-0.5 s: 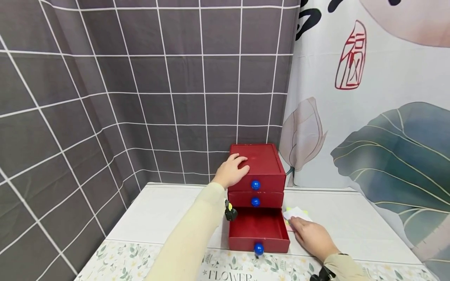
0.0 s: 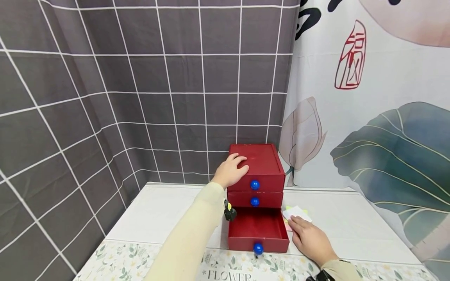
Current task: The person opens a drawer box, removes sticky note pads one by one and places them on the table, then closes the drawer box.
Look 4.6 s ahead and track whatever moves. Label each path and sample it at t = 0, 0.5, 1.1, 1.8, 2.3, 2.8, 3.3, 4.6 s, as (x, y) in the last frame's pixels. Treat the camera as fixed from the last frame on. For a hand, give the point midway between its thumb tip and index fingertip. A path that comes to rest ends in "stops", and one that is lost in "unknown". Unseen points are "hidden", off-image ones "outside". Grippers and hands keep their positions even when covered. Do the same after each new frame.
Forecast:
red drawer with blue knob: (258, 233) (258, 233) (258, 233) (258, 233) (258, 232) (257, 228) (255, 221) (254, 214)
right hand: (295, 229) (295, 230) (272, 251) (258, 255) (258, 253) (257, 248) (255, 236) (256, 221)

